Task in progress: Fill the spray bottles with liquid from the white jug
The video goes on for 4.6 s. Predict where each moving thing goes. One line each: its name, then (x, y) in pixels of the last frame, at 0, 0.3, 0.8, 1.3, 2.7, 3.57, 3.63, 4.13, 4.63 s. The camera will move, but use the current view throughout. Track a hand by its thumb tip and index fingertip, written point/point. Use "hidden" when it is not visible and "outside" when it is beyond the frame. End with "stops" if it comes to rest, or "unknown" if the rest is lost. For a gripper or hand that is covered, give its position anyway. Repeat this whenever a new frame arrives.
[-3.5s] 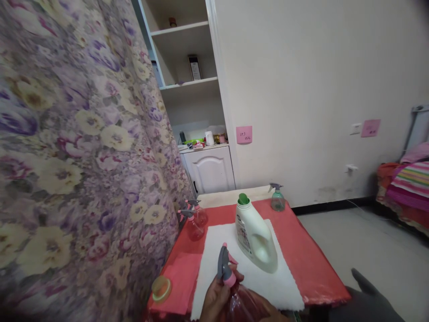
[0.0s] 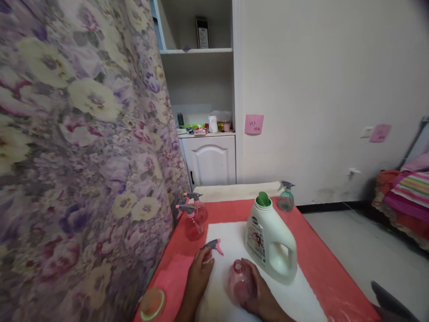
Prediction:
translucent pink spray bottle body: (241, 282) (242, 283) (241, 284) (241, 283) (238, 291) stops
white jug with green spout: (269, 239) (269, 239) (269, 239) (269, 239) (298, 249) (316, 278) (316, 278) (312, 278) (312, 275)
right hand: (238, 289)/(243, 261) (245, 308)/(248, 263) (287, 290)/(278, 283) outside/(273, 308) (302, 235)/(310, 241) (309, 282)/(286, 252) (309, 281)/(287, 251) (304, 282)/(281, 255) (300, 278)/(280, 251)

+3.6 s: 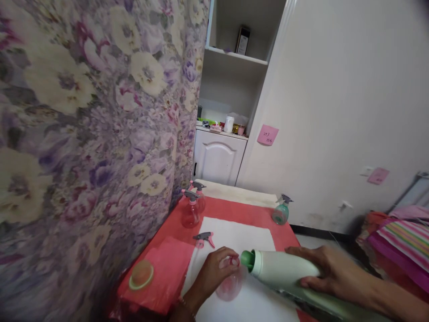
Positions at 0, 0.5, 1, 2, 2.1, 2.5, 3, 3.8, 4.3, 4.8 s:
right hand: (302, 282)/(285, 252) (299, 280)/(280, 253) (296, 276)/(279, 250) stops

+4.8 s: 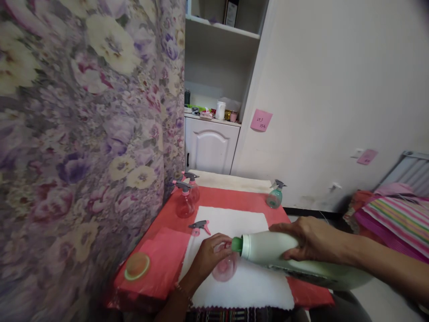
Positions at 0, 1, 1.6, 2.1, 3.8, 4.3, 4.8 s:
white jug with green spout: (297, 257) (297, 257) (297, 258) (297, 264) (247, 218) stops
left hand: (233, 251)/(236, 246) (233, 251)/(236, 246) (233, 251)/(236, 246) (232, 250)/(235, 246) (197, 227)/(198, 229) (196, 230)/(194, 234) (200, 225)/(200, 231)

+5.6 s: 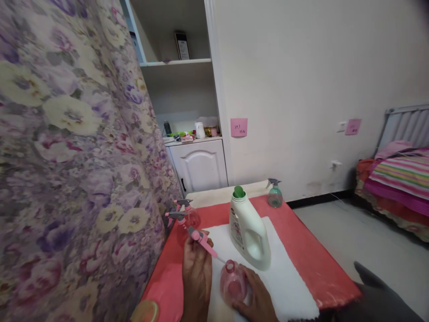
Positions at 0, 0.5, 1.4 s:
grey and pink spray head: (199, 238) (230, 251) (229, 256)
left hand: (202, 243)/(196, 233) (235, 262)/(229, 251) (237, 269)/(230, 264)

